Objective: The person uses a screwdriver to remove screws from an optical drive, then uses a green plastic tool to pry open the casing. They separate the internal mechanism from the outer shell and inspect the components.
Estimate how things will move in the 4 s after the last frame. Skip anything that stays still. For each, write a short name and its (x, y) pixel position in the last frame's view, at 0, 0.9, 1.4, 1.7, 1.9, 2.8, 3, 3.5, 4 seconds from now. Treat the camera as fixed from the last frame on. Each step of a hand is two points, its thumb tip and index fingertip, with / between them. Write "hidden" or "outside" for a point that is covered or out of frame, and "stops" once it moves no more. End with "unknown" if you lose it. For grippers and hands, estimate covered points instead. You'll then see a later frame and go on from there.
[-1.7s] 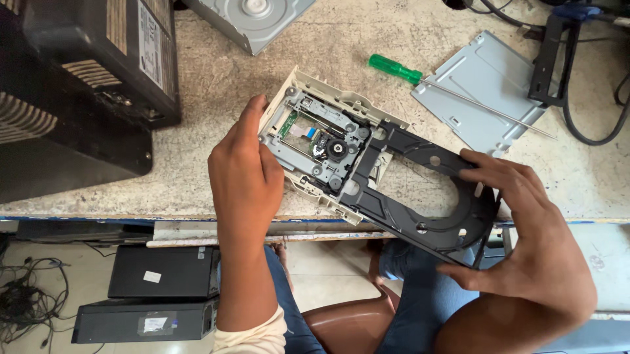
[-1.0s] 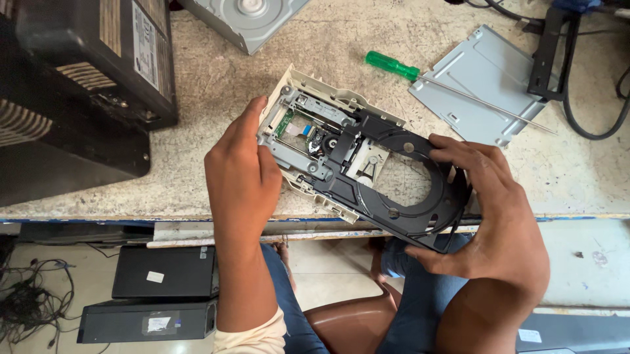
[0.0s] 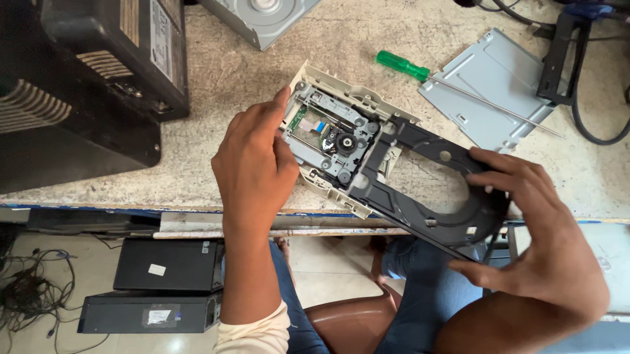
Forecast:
opened optical drive mechanism with black disc tray: (376, 160) (372, 157) (366, 155) (365, 154) (363, 153) (369, 159) (363, 153) stops
left hand: (274, 136)/(286, 89) (293, 144)/(300, 86) (291, 145)/(303, 88) (291, 144)/(301, 90) (292, 144)/(304, 93) (283, 144)/(301, 125) (284, 139)/(301, 120) stops
right hand: (454, 264)/(470, 176) (436, 252)/(456, 167) (425, 245)/(446, 163) (424, 243)/(443, 163) (423, 242)/(440, 164) (444, 255)/(448, 200) (433, 251)/(438, 194) (434, 250)/(439, 196) (430, 246)/(437, 193)

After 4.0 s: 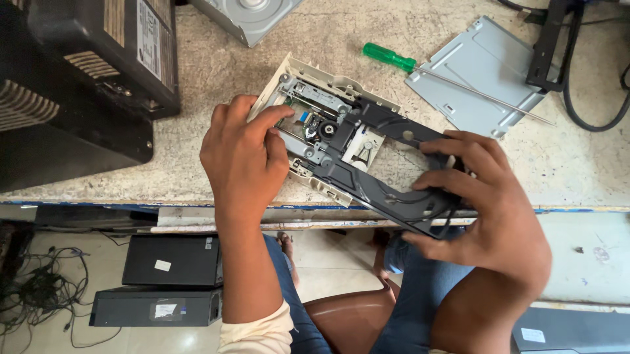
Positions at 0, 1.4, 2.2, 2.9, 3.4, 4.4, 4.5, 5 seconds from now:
left hand: (272, 136)/(288, 113) (264, 138)/(264, 112) (265, 137)/(268, 118) (266, 138)/(267, 119) (273, 133)/(268, 110) (371, 189)/(363, 153) (376, 195)/(358, 168) (375, 195)/(358, 174)
right hand: (418, 237)/(423, 184) (418, 247)/(423, 193) (435, 252)/(439, 197) (414, 247)/(421, 190) (414, 249)/(418, 189) (411, 255)/(420, 182) (413, 251)/(421, 180) (413, 250)/(420, 182)

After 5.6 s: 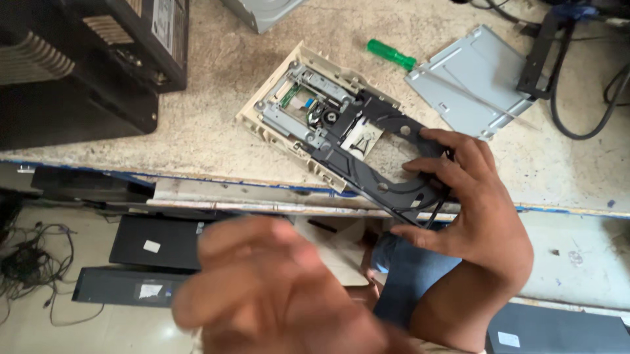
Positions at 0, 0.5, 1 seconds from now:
left hand: (402, 242)/(400, 235) (430, 337)/(444, 316) outside/(459, 331)
right hand: (399, 231)/(410, 166) (395, 240)/(408, 174) (415, 182)/(417, 153)

